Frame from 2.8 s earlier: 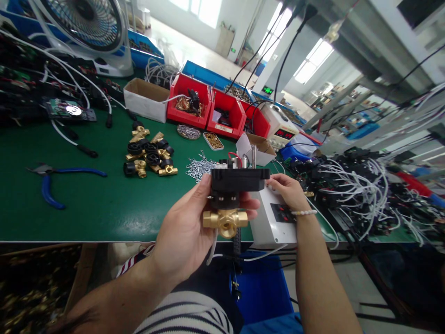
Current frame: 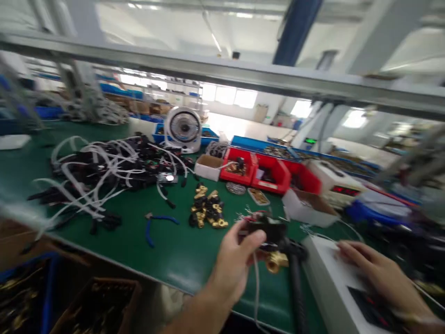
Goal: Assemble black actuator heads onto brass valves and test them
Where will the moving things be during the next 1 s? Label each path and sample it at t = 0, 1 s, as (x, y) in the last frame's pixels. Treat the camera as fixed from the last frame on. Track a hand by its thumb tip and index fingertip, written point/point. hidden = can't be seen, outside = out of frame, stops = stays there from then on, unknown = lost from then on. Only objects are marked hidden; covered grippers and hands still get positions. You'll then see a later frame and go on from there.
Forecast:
black actuator head with brass valve attached: (268, 241) (276, 250)
left hand: (265, 228)/(259, 218) (263, 232)/(273, 233)
right hand: (332, 234)/(334, 245) outside

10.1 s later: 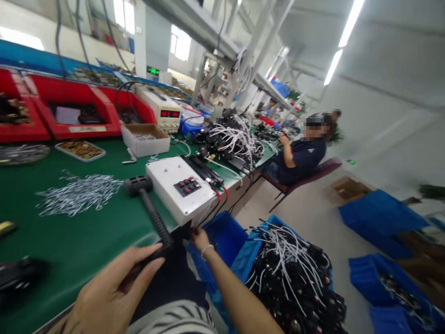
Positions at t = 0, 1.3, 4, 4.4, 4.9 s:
black actuator head with white cable: (19, 279) (19, 279) (77, 245) (127, 238) (131, 251)
white test cable with black connector: (209, 214) (221, 205) (195, 220) stops
right hand: (198, 223)/(198, 220) (174, 232)/(169, 230) (195, 156)/(195, 134) (69, 291)/(89, 219) (65, 313)/(72, 237)

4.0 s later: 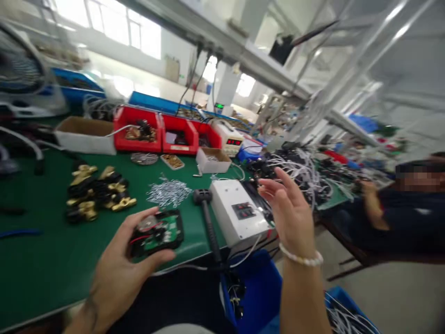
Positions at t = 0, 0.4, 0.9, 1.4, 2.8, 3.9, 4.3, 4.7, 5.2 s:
black actuator head with white cable: (156, 233) (189, 242) (191, 255) (165, 228) (157, 221) (180, 209) (180, 217) (178, 219) (151, 225)
brass valve with black collar: hidden hidden hidden hidden (166, 249) (164, 240) (167, 255) (168, 252) (148, 239)
left hand: (172, 240)/(153, 212) (189, 275)/(171, 222) (164, 259)/(170, 242) (92, 214)/(79, 198) (155, 228)/(150, 213) (173, 257)/(145, 204) (175, 261)/(149, 214) (172, 256)/(150, 216) (148, 240)/(135, 220)
right hand: (269, 189)/(269, 169) (181, 269)/(186, 219) (169, 285)/(179, 229) (150, 231)/(161, 218) (179, 239)/(164, 240) (174, 233)/(168, 225) (191, 214)/(180, 201) (189, 198)/(166, 204) (171, 206)/(171, 208)

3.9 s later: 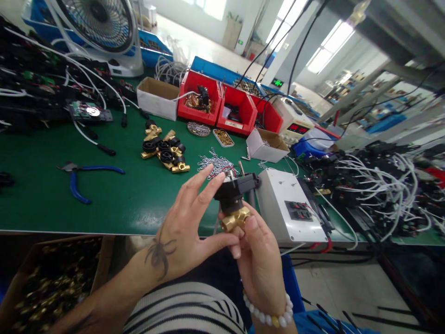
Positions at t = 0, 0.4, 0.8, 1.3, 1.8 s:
black actuator head with white cable: (235, 187) (234, 196) (228, 197) (198, 191) (202, 194)
brass valve with black collar: (235, 216) (238, 232) (234, 228) (205, 207) (208, 211)
left hand: (241, 236)/(225, 174) (240, 239)/(225, 185) (236, 233)/(222, 188) (207, 208)/(195, 185) (210, 212)/(199, 185)
right hand: (248, 213)/(234, 201) (276, 201)/(257, 181) (266, 181)/(236, 180) (221, 182)/(221, 183) (230, 182)/(225, 183)

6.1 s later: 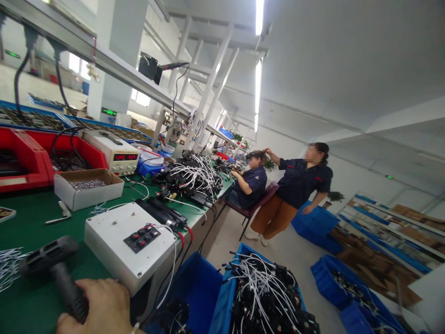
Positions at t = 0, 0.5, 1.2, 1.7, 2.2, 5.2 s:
black mallet: (54, 264) (71, 247) (103, 213) (133, 186) (53, 248) hidden

